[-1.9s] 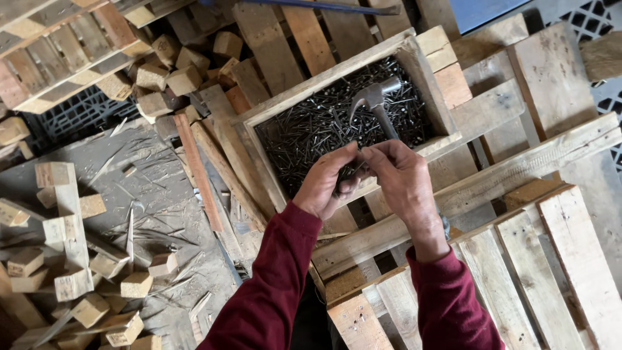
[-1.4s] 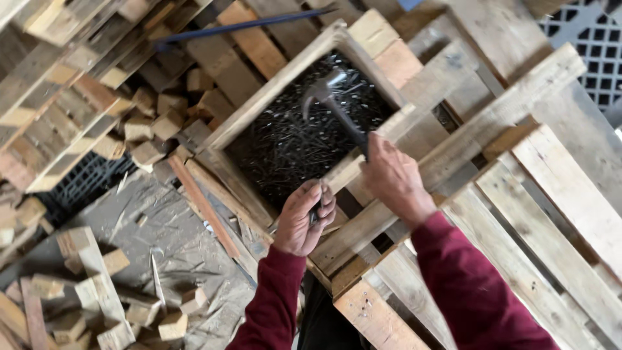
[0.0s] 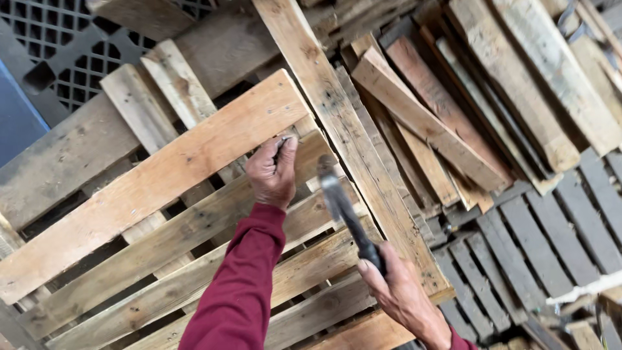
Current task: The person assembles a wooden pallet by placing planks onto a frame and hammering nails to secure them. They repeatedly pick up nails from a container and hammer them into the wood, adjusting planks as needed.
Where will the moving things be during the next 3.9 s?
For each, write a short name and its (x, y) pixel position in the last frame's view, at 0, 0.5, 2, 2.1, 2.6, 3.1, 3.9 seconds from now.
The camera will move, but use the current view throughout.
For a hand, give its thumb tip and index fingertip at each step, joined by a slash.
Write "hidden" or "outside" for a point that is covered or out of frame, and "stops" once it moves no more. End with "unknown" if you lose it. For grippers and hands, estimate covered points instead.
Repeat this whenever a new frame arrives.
claw hammer with black grip: (353, 226) (369, 217) (425, 143) (560, 174) (587, 138) (446, 153) (373, 177)
handful of nails: (280, 148) (300, 147) (267, 130) (264, 127) (261, 125) (259, 120) (275, 156)
left hand: (293, 141)/(291, 137) (317, 133)/(312, 127) (263, 104)/(267, 103) (262, 107)/(265, 104) (258, 101)/(264, 99) (255, 97)/(261, 98) (259, 140)/(277, 139)
right hand: (362, 262)/(370, 253) (368, 250)/(374, 254) (429, 185)/(433, 201) (567, 192)/(521, 186) (585, 158)/(526, 144) (432, 195)/(428, 206) (384, 213)/(388, 225)

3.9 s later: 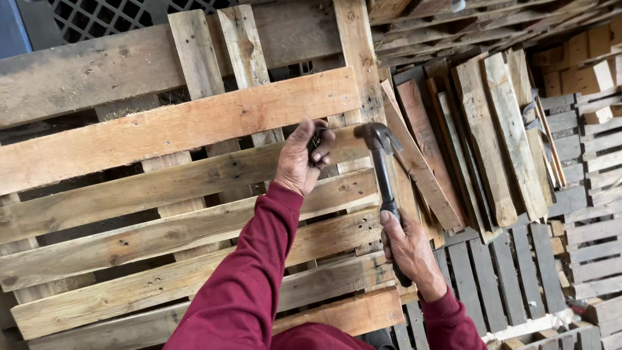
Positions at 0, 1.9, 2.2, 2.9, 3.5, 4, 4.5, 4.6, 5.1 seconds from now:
claw hammer with black grip: (385, 185) (597, 225) (402, 195) (417, 237) (384, 249) (396, 239) (404, 237) (386, 239) (364, 264)
handful of nails: (316, 142) (308, 127) (308, 122) (307, 140) (343, 177) (351, 183) (335, 174) (331, 174) hidden
left hand: (309, 124)/(321, 129) (310, 110)/(309, 102) (314, 106)/(315, 105) (310, 116)/(313, 119) (363, 174)/(358, 175) (372, 180)/(370, 174) (347, 164)/(345, 159) (346, 162)/(345, 157) (341, 230)/(320, 181)
right hand: (386, 217)/(382, 229) (587, 236)/(528, 216) (401, 222)/(401, 231) (403, 271)/(397, 275) (377, 274)/(371, 279) (386, 270)/(384, 274) (393, 275)/(391, 275) (385, 269)/(383, 278) (364, 296)/(361, 306)

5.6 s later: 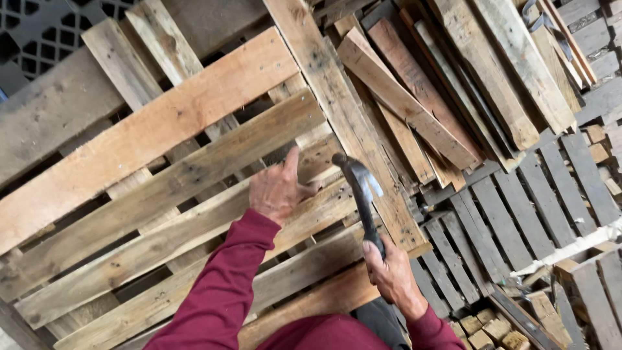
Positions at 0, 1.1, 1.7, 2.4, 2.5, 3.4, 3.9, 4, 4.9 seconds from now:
claw hammer with black grip: (365, 214) (367, 209) (377, 181) outside (568, 269) (374, 198) (373, 201) (363, 199) (376, 201)
handful of nails: hidden hidden (255, 147) (257, 151) (257, 149) (293, 173) (296, 176) (297, 178) (320, 159)
left hand: (323, 188)/(295, 150) (323, 182)/(299, 144) (262, 128)/(263, 139) (261, 134)/(259, 127) (260, 134)/(260, 128) (291, 148)/(289, 148) (296, 150)/(296, 153) (297, 148)/(299, 152) (340, 151)/(341, 144)
right hand: (365, 242)/(368, 254) (366, 241)/(367, 247) (386, 203)/(384, 216) (564, 276)/(503, 230) (453, 230)/(434, 213) (371, 230)/(370, 231) (369, 233)/(371, 237) (368, 231)/(369, 237) (379, 238)/(379, 245)

